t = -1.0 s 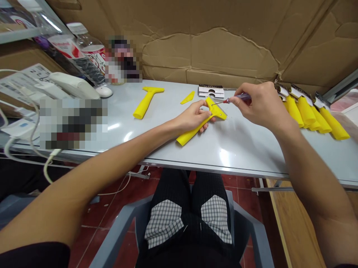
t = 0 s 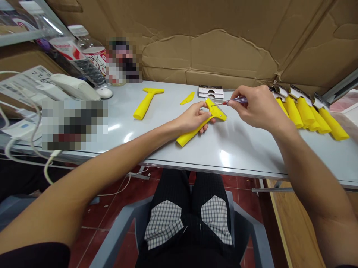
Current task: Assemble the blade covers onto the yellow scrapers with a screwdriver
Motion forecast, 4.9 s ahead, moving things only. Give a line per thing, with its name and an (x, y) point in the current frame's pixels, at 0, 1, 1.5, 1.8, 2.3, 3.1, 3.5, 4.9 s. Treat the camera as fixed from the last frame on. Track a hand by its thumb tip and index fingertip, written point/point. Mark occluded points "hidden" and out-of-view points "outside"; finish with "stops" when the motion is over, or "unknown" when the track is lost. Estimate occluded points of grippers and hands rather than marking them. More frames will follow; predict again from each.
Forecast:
yellow scraper with fitted blade: (201, 124) (200, 125) (201, 120) (199, 116) (195, 112) (196, 108) (198, 110) (232, 90)
small purple-handled screwdriver: (233, 101) (233, 117) (240, 109) (241, 109) (241, 109) (241, 108) (242, 108) hidden
left hand: (214, 114)/(213, 112) (215, 116)/(214, 111) (212, 109)/(213, 107) (206, 102)/(210, 104) (210, 104)/(202, 95) (202, 96)/(203, 93) (209, 100)/(202, 93) (208, 90)/(205, 75)
right hand: (227, 103)/(229, 102) (229, 122)/(227, 119) (240, 115)/(238, 112) (242, 113)/(242, 109) (240, 112)/(242, 110) (239, 113)/(241, 110) (238, 110)/(241, 106) (228, 95)/(231, 99)

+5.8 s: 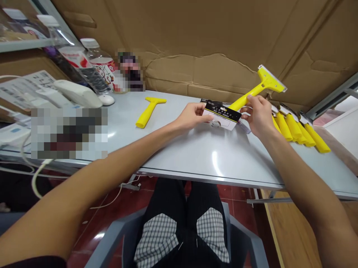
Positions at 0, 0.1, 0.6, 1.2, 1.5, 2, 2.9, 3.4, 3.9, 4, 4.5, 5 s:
yellow scraper with fitted blade: (250, 95) (247, 95) (229, 105) (225, 122) (205, 139) (214, 134) (217, 156) (212, 149) (215, 148) (215, 145) stops
black and white card blade cover: (222, 115) (222, 115) (220, 125) (223, 138) (216, 123) (212, 113) (214, 132) (214, 129) (215, 130) (216, 128) stops
left hand: (217, 120)/(214, 116) (217, 118)/(212, 115) (220, 129)/(215, 115) (224, 141)/(219, 112) (219, 126)/(213, 105) (214, 113)/(206, 105) (207, 131)/(213, 123) (203, 125)/(210, 124) (205, 125)/(212, 126) (205, 123)/(212, 124) (198, 112)/(201, 111) (199, 143)/(197, 129)
right hand: (245, 95)/(245, 99) (237, 101)/(240, 103) (219, 114)/(222, 113) (234, 108)/(237, 104) (222, 115)/(225, 115) (211, 127)/(214, 117) (220, 127)/(221, 127) (223, 124)/(221, 126) (224, 125)/(222, 128) (225, 123)/(222, 126) (231, 115)/(226, 116) (226, 141)/(230, 131)

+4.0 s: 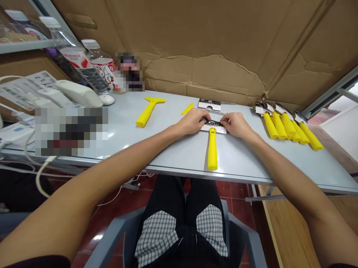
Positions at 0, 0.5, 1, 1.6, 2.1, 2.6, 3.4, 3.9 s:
yellow scraper with fitted blade: (213, 144) (213, 143) (213, 143) (213, 143) (213, 143) (220, 146) (290, 109) (283, 120)
black and white card blade cover: (214, 127) (213, 124) (213, 124) (213, 124) (213, 124) (210, 129) (282, 102) (276, 106)
left hand: (203, 122)/(210, 123) (197, 111)/(200, 111) (198, 141)/(195, 128) stops
right hand: (223, 122)/(219, 125) (228, 114)/(223, 115) (224, 139)/(228, 130) (224, 139)/(228, 129) (226, 131)/(228, 131) (214, 139)/(214, 133) (284, 111)/(289, 104) (276, 112)/(285, 110)

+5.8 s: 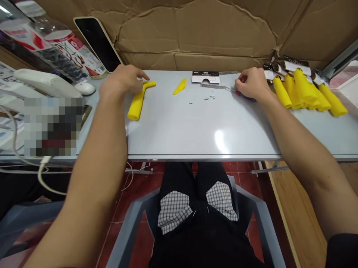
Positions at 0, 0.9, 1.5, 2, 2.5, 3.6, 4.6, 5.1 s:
yellow T-shaped scraper body: (138, 99) (159, 108) (203, 105) (207, 103) (202, 98) (200, 102) stops
left hand: (140, 90)/(149, 81) (152, 96)/(157, 87) (198, 95)/(201, 80) (200, 89)/(195, 76) (199, 78)/(197, 76) (198, 82)/(197, 80) stops
right hand: (237, 82)/(237, 85) (236, 80)/(236, 85) (204, 89)/(209, 93) (205, 88)/(210, 94) (230, 85)/(227, 84) (234, 86)/(232, 86) (227, 91)/(226, 93) (228, 93)/(225, 93)

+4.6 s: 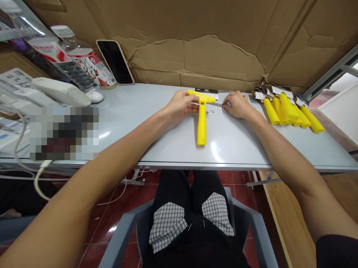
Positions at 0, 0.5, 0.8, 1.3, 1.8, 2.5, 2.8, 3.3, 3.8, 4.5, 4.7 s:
thin silver metal blade: (214, 104) (214, 105) (213, 106) (214, 106) (215, 105) (213, 92) (213, 92) (218, 96) (222, 90) (226, 103) (226, 103)
left hand: (201, 99)/(200, 97) (202, 100)/(200, 97) (202, 99)/(201, 97) (202, 100)/(201, 98) (200, 100)/(199, 98) (202, 100)/(202, 99) (202, 99)/(201, 98) (202, 100)/(201, 99) (201, 101)/(199, 99) (204, 103)/(202, 100) (204, 105)/(204, 103)
right hand: (224, 106)/(223, 108) (225, 108)/(222, 108) (222, 108)/(220, 106) (224, 108)/(223, 109) (222, 107)/(224, 108) (219, 91)/(223, 95) (218, 91)/(223, 95) (221, 88)/(227, 89) (226, 84)/(234, 84) (218, 85)/(227, 88) (221, 84)/(227, 86)

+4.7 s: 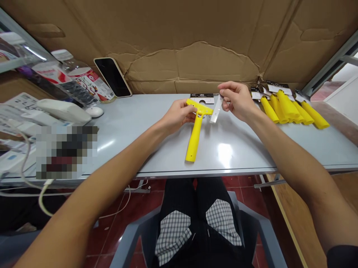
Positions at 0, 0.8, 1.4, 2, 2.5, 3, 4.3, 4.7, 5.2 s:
yellow T-shaped scraper body: (196, 128) (200, 126) (202, 127) (201, 127) (201, 127) (196, 130) (205, 127) (210, 128) (210, 129)
thin silver metal blade: (216, 109) (200, 99) (199, 100) (200, 101) (208, 97) (203, 104) (206, 100) (201, 101) (201, 102)
left hand: (199, 110)/(199, 109) (199, 106)/(198, 103) (200, 108)/(200, 103) (200, 108)/(199, 106) (200, 109)/(201, 106) (202, 113)/(204, 110) (199, 103)/(199, 104) (205, 102)/(202, 106) (199, 103)/(201, 106)
right hand: (213, 88)/(220, 89) (209, 101)/(217, 98) (206, 104)/(210, 103) (209, 107)/(212, 103) (216, 101)/(217, 91) (209, 115)/(208, 111) (213, 97)/(217, 95) (209, 102)/(213, 100) (209, 104)/(212, 102)

